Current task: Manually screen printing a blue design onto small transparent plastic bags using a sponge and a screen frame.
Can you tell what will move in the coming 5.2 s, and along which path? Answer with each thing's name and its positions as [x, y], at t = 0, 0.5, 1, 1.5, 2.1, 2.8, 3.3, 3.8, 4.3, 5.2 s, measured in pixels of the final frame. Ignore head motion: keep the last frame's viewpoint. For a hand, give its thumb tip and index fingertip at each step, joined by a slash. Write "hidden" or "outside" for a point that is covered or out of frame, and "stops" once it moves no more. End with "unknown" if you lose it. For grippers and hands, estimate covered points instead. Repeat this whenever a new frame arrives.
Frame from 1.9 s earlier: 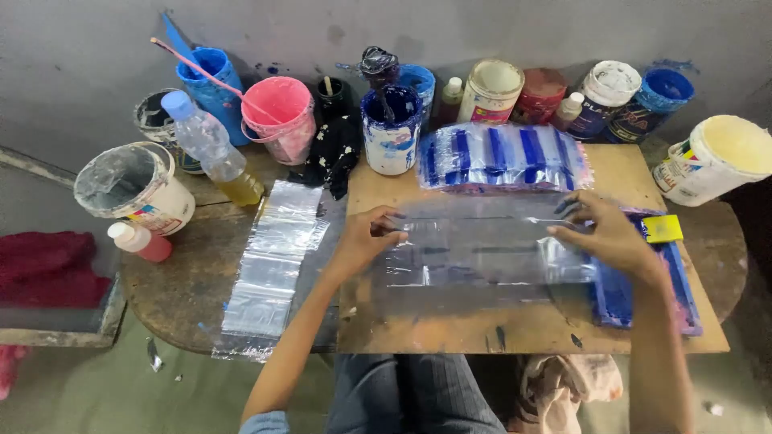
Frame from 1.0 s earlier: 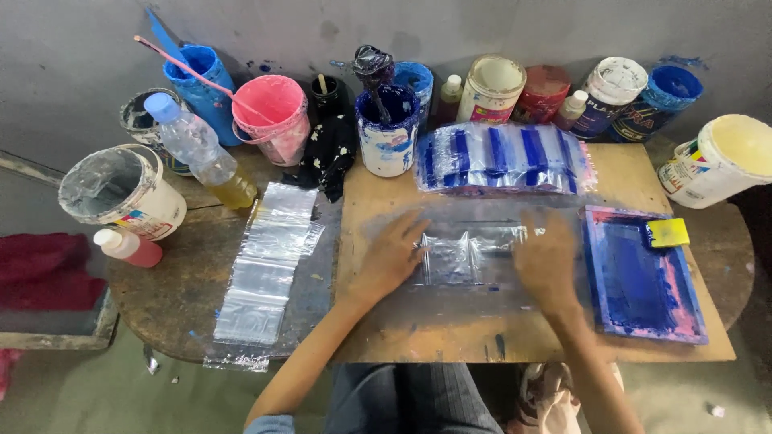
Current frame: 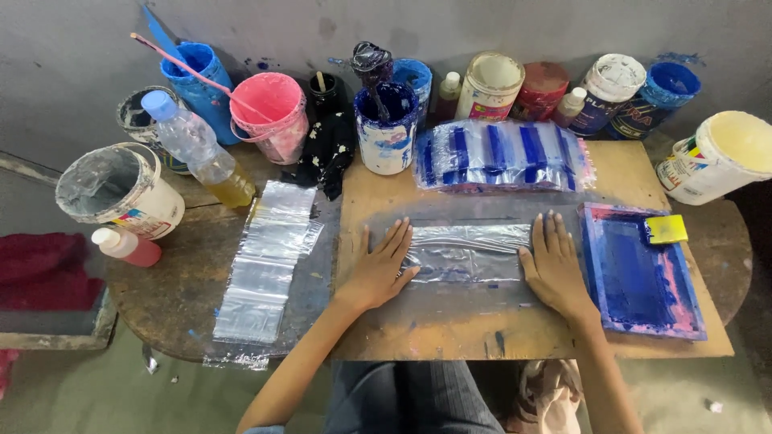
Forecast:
blue ink-stained screen printing frame: [641, 271] [641, 271] [641, 271] [641, 271] [638, 267] [482, 256] [423, 257] [408, 255] [398, 255] [399, 257]
yellow sponge squeegee: [665, 229] [665, 229] [665, 229] [665, 229] [663, 229] [506, 199] [449, 204] [435, 207] [427, 208] [428, 212]
left hand: [417, 269]/[411, 231] [439, 283]/[445, 246] [419, 251]/[425, 239] [409, 247]/[411, 240] [406, 247]/[406, 248] [383, 228]/[391, 210] [370, 219]/[368, 194] [359, 210]/[352, 183] [354, 210]/[349, 185] [363, 212]/[352, 186]
right hand: [520, 250]/[536, 220] [493, 272]/[489, 238] [677, 265]/[681, 249] [695, 303]/[704, 281] [693, 310]/[699, 288] [544, 280]/[541, 260] [479, 282]/[479, 263] [454, 283]/[446, 271] [440, 283]/[436, 270] [440, 284]/[436, 268]

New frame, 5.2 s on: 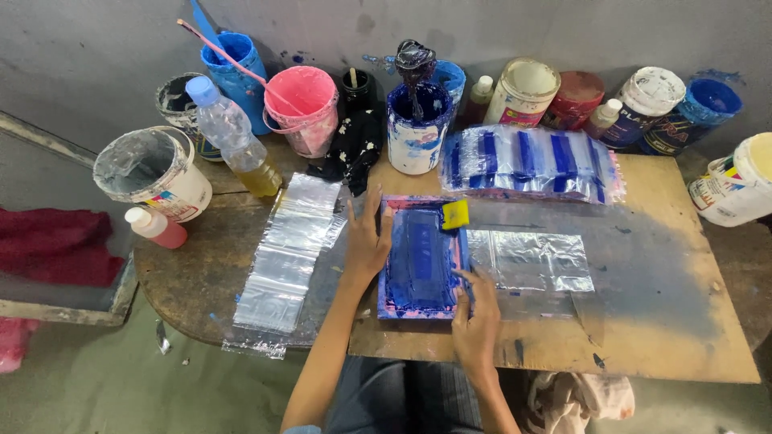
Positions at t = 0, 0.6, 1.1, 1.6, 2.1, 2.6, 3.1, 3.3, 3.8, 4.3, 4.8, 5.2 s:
left hand: [389, 209]/[379, 184] [407, 220]/[406, 216] [411, 189]/[411, 191] [411, 204]/[417, 195] [409, 203]/[417, 194] stops
right hand: [461, 287]/[458, 271] [522, 232]/[526, 232] [484, 198]/[479, 200] [460, 222]/[463, 206] [451, 207]/[451, 202] [450, 216]/[458, 209] [450, 220]/[450, 201] [455, 217]/[457, 203] [459, 216]/[462, 205] stops

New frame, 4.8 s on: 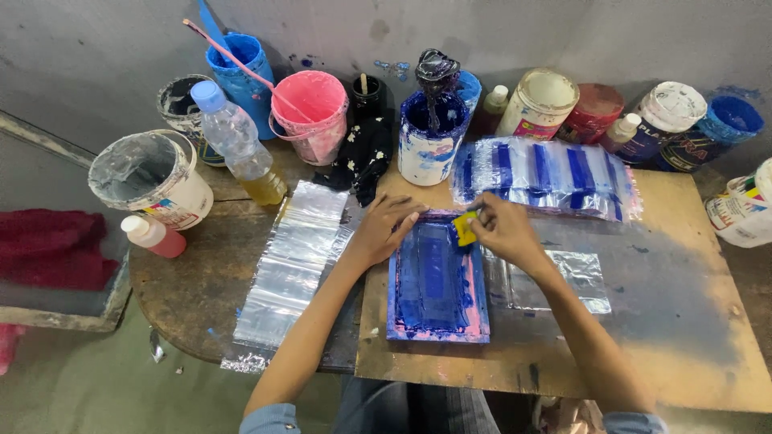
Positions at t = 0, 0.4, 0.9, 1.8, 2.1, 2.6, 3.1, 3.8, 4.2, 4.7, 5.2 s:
yellow sponge squeegee: [466, 229] [468, 230] [463, 229] [460, 224] [450, 225] [444, 226] [433, 221] [431, 225] [430, 228] [429, 238] [428, 247]
right hand: [470, 228]/[470, 215] [470, 228]/[474, 217] [465, 227]/[467, 217] [465, 220]/[458, 206] [452, 220]/[447, 206] [453, 218]/[442, 206] [449, 231]/[428, 219] [444, 231]/[432, 222] [446, 237]/[434, 228] [449, 249]/[433, 238] [447, 256]/[431, 246]

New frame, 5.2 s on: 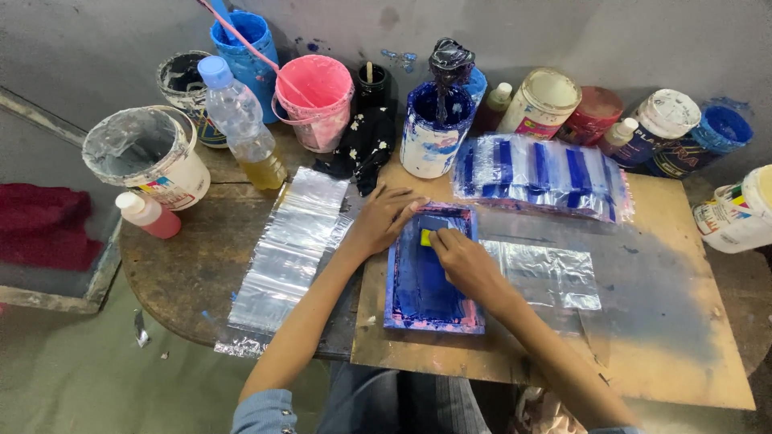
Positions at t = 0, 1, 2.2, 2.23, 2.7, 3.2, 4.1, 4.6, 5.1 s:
yellow sponge squeegee: [428, 239] [429, 257] [428, 278] [428, 278] [431, 290] [442, 294] [423, 234] [423, 254] [438, 266]
right hand: [446, 249]/[431, 238] [446, 270]/[431, 258] [444, 289]/[429, 280] [445, 289]/[429, 280] [453, 301]/[434, 292] [463, 296]/[446, 294] [440, 236]/[430, 235] [440, 253]/[428, 255] [460, 261]/[442, 266]

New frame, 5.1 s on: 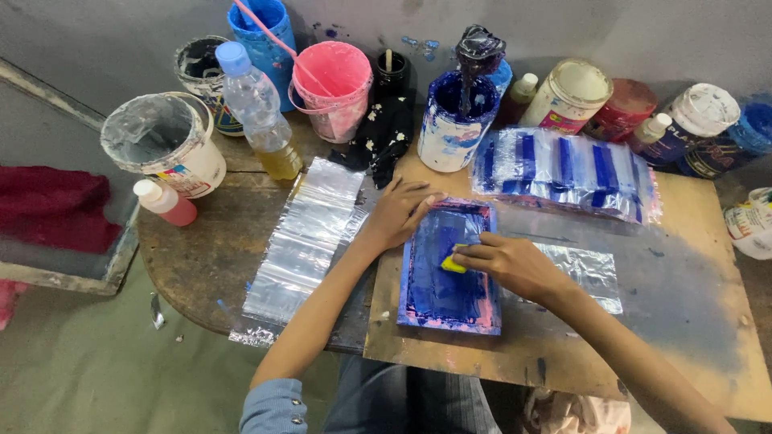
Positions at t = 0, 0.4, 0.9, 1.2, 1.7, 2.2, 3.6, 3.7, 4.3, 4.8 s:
yellow sponge squeegee: [454, 262] [436, 263] [448, 261] [457, 265] [443, 269] [449, 276] [446, 223] [445, 227] [444, 257] [446, 282]
right hand: [476, 258]/[458, 263] [453, 253]/[433, 262] [462, 266]/[444, 267] [476, 269]/[453, 269] [459, 268]/[440, 271] [468, 281]/[445, 281] [461, 230]/[448, 224] [462, 233]/[449, 229] [463, 267]/[448, 258] [463, 293]/[451, 286]

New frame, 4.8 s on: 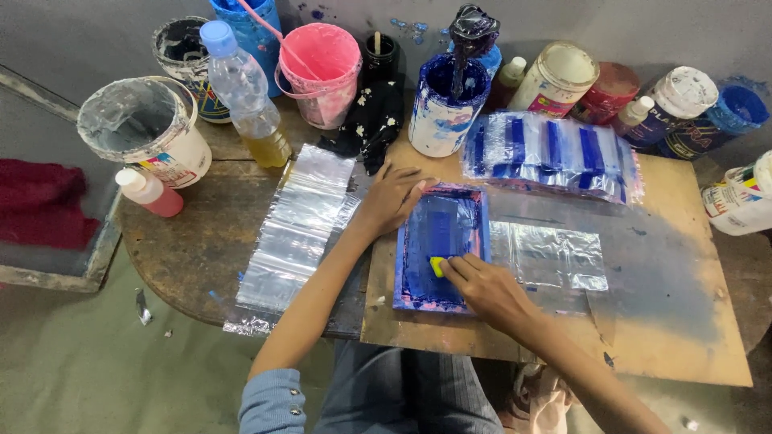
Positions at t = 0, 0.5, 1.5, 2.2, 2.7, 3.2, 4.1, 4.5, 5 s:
yellow sponge squeegee: [439, 266] [440, 278] [497, 215] outside [707, 145] [514, 208] stops
left hand: [425, 184]/[430, 182] [426, 183]/[430, 182] [413, 179]/[413, 165] [413, 188]/[406, 175] [412, 187]/[406, 175] [415, 196]/[412, 176] [408, 196]/[413, 177] stops
right hand: [457, 277]/[445, 271] [462, 294]/[449, 287] [508, 211]/[504, 191] outside [712, 146]/[730, 126] [526, 202]/[523, 185] stops

